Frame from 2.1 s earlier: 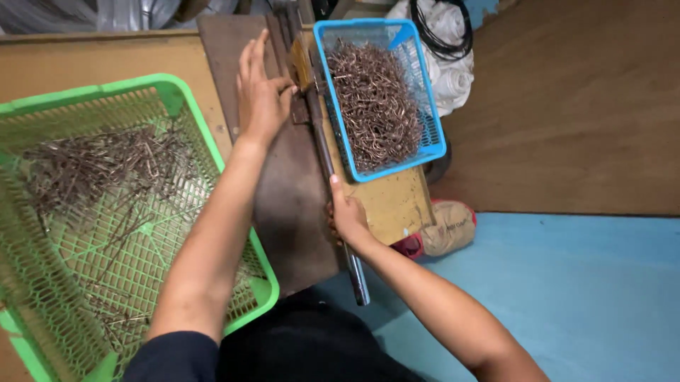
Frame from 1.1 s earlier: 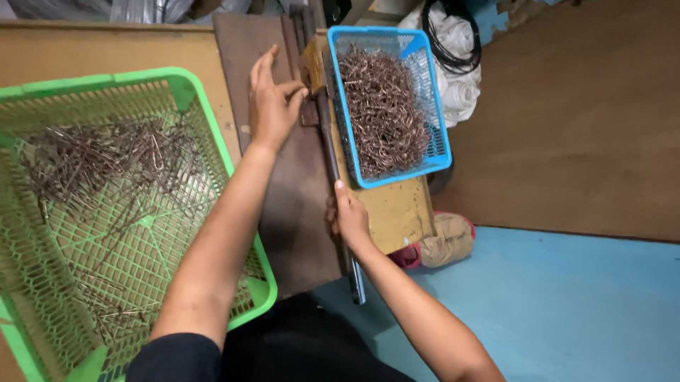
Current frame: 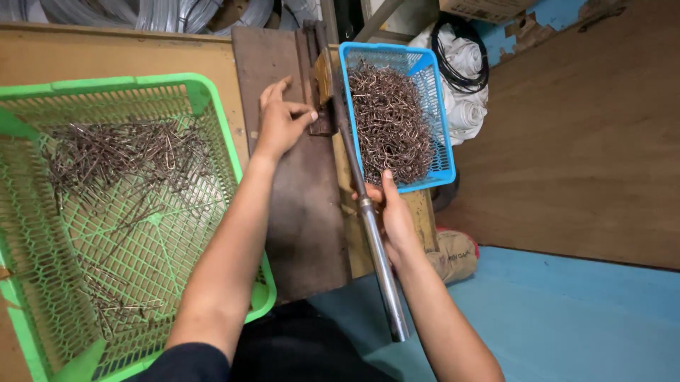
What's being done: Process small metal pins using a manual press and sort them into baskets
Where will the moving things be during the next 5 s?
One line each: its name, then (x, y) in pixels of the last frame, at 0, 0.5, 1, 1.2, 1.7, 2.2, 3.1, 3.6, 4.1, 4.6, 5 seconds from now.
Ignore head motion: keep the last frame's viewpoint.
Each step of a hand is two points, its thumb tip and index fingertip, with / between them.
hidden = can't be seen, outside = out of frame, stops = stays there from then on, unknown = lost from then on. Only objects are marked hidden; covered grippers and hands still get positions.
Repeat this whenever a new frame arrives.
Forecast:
long metal press lever: (364, 202) (344, 211) (336, 213) stops
copper wire pin: (321, 115) (297, 106) (395, 193) (418, 186) (436, 171) hidden hidden hidden hidden hidden hidden
copper wire pin: hidden hidden hidden hidden hidden hidden hidden (118, 262) (210, 227) (275, 161) (291, 110)
left hand: (317, 118)/(314, 111) (284, 115)/(284, 117) (388, 197)/(389, 189) (413, 189)/(413, 181) (428, 175)/(430, 159) (272, 215)/(274, 209) (88, 281)/(94, 278) (96, 283)/(98, 271) (195, 239)/(195, 227) (257, 168)/(255, 161) (273, 113)/(273, 109)
right hand: (389, 174)/(360, 190) (354, 196)/(341, 208) (401, 195)/(405, 191) (424, 191)/(429, 189) (439, 172)/(443, 176) (346, 180)/(345, 180) (116, 345)/(116, 333) (135, 260)/(140, 251) (226, 230)/(229, 216) (318, 209)/(326, 198) (335, 200)/(327, 207)

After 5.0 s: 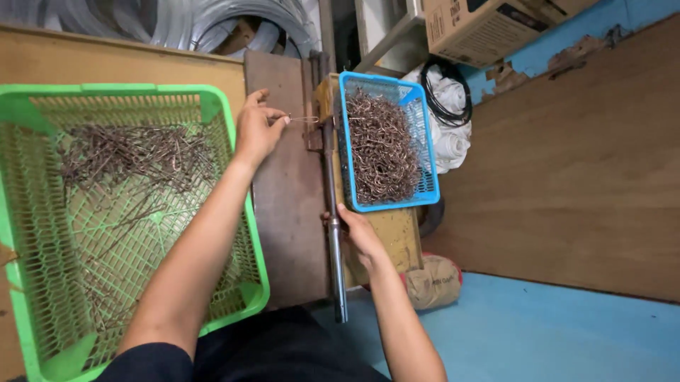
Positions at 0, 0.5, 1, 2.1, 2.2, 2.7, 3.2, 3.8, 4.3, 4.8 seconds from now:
long metal press lever: (334, 222) (354, 221) (349, 222) (340, 223) (338, 225) (333, 228) (336, 227) (340, 223) (366, 205) (353, 216)
copper wire pin: (303, 119) (306, 120) (322, 122) (330, 119) (330, 119) (327, 117) (323, 118) (323, 121) (321, 125) (314, 138)
left hand: (286, 121)/(286, 116) (288, 123)/(287, 118) (311, 122)/(309, 116) (317, 119)/(318, 115) (317, 120)/(317, 117) (311, 116)/(312, 116) (315, 122)/(316, 118) (317, 123)/(318, 116) (313, 127)/(315, 120) (304, 142)/(301, 140)
right hand: (337, 205)/(328, 212) (361, 207)/(353, 215) (352, 210)/(346, 216) (342, 206)/(322, 220) (345, 208)/(321, 232) (338, 199)/(328, 236) (341, 202)/(331, 235) (357, 207)/(334, 220) (386, 183)/(365, 199) (367, 193)/(351, 210)

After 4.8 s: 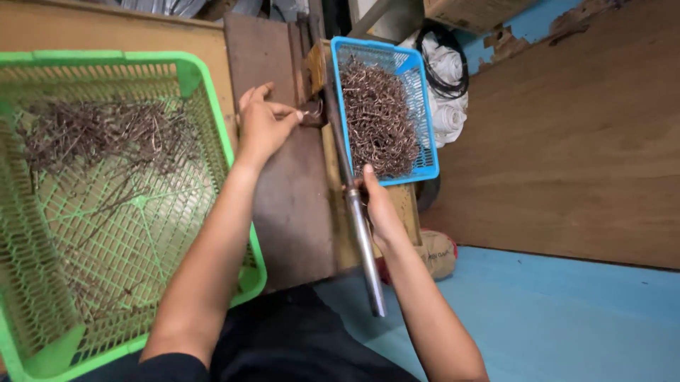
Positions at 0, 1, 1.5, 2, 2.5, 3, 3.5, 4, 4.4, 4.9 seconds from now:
long metal press lever: (353, 194) (323, 190) stops
copper wire pin: (310, 112) (413, 90) hidden hidden hidden hidden hidden hidden hidden hidden
left hand: (300, 117)/(297, 115) (405, 88)/(406, 82) (393, 71)/(396, 63) (252, 164)/(254, 157) (41, 255)/(50, 246) (68, 258)/(79, 255) (34, 255)/(37, 228) (16, 224)/(12, 208) (37, 219)/(35, 209) (42, 226)/(50, 205)
right hand: (369, 169)/(353, 188) (422, 97)/(425, 99) (427, 82)/(427, 89) (335, 125)/(335, 124) (115, 240)/(110, 232) (115, 314)/(114, 303) (97, 271)/(99, 256) (84, 264)/(98, 259) (52, 256)/(69, 261) (92, 227)/(105, 210)

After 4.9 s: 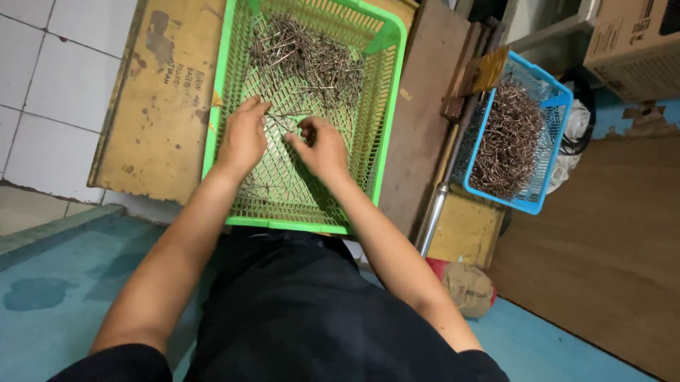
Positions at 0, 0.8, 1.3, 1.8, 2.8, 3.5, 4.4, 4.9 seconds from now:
long metal press lever: (442, 189) (442, 189) (442, 189) (442, 200) (463, 203) (458, 204) (449, 202) (442, 206)
copper wire pin: (278, 123) (323, 119) (390, 123) (477, 98) (465, 95) (486, 100) (492, 104) (496, 103)
left hand: (260, 118)/(270, 106) (305, 123)/(302, 110) (379, 124)/(375, 116) (460, 97)/(460, 90) (453, 90)/(453, 86) (478, 98)/(481, 94) (482, 103)/(484, 98) (477, 95)/(498, 68)
right hand: (289, 137)/(301, 129) (343, 122)/(340, 114) (410, 129)/(413, 116) (463, 193)/(455, 192) (496, 193)/(479, 193) (485, 193)/(473, 192) (485, 178)/(454, 200) (477, 180)/(448, 205)

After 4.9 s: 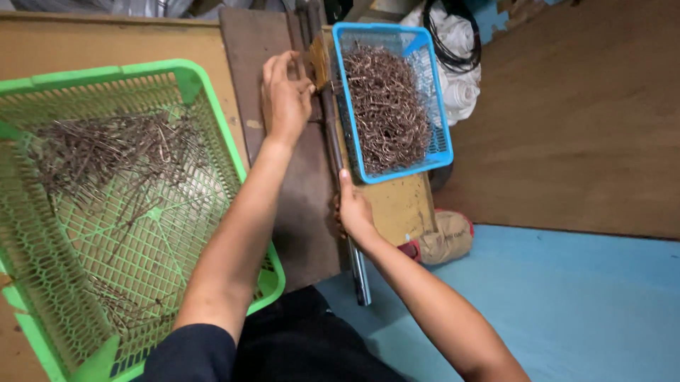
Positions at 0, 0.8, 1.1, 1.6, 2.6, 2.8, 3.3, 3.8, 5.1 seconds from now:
copper wire pin: (321, 87) (322, 87) (319, 86) (320, 87) (307, 116) (319, 124) (413, 134) (432, 95) hidden
left hand: (299, 89)/(297, 53) (313, 94)/(317, 86) (311, 90)/(315, 82) (314, 90)/(314, 83) (297, 121)/(291, 115) (309, 127)/(305, 120) (403, 135)/(403, 127) (427, 95)/(426, 90) (131, 262)/(122, 262)
right hand: (347, 174)/(339, 210) (349, 174)/(340, 209) (349, 173)/(339, 207) (366, 173)/(350, 197) (349, 175)/(340, 190) (343, 189)/(346, 187) (423, 138)/(426, 140) (440, 99)/(442, 110) (184, 255)/(184, 240)

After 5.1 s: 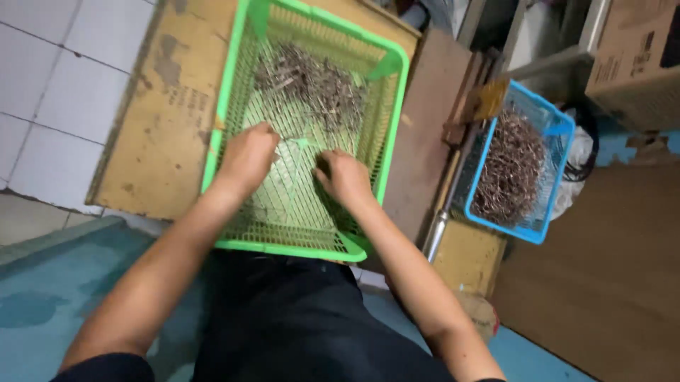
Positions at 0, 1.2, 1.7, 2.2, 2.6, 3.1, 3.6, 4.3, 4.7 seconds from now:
long metal press lever: (442, 215) (442, 215) (442, 215) (442, 215) (442, 215) (442, 215) (442, 204) (468, 206) (466, 207)
copper wire pin: hidden (315, 136) (346, 114) (386, 131) (401, 134) (421, 138) (472, 110) (471, 98) (467, 101)
left hand: (277, 154)/(271, 150) (304, 130)/(305, 105) (335, 111)/(334, 104) (376, 134)/(377, 123) (389, 130)/(388, 124) (411, 136)/(411, 128) (455, 104)/(457, 101) (457, 93)/(457, 92) (449, 96)/(450, 93)
right hand: (317, 174)/(322, 164) (322, 146)/(323, 138) (355, 121)/(364, 112) (398, 130)/(403, 124) (411, 142)/(417, 132) (436, 143)/(429, 144) (452, 186)/(443, 192) (501, 190)/(470, 196) (497, 189)/(468, 192)

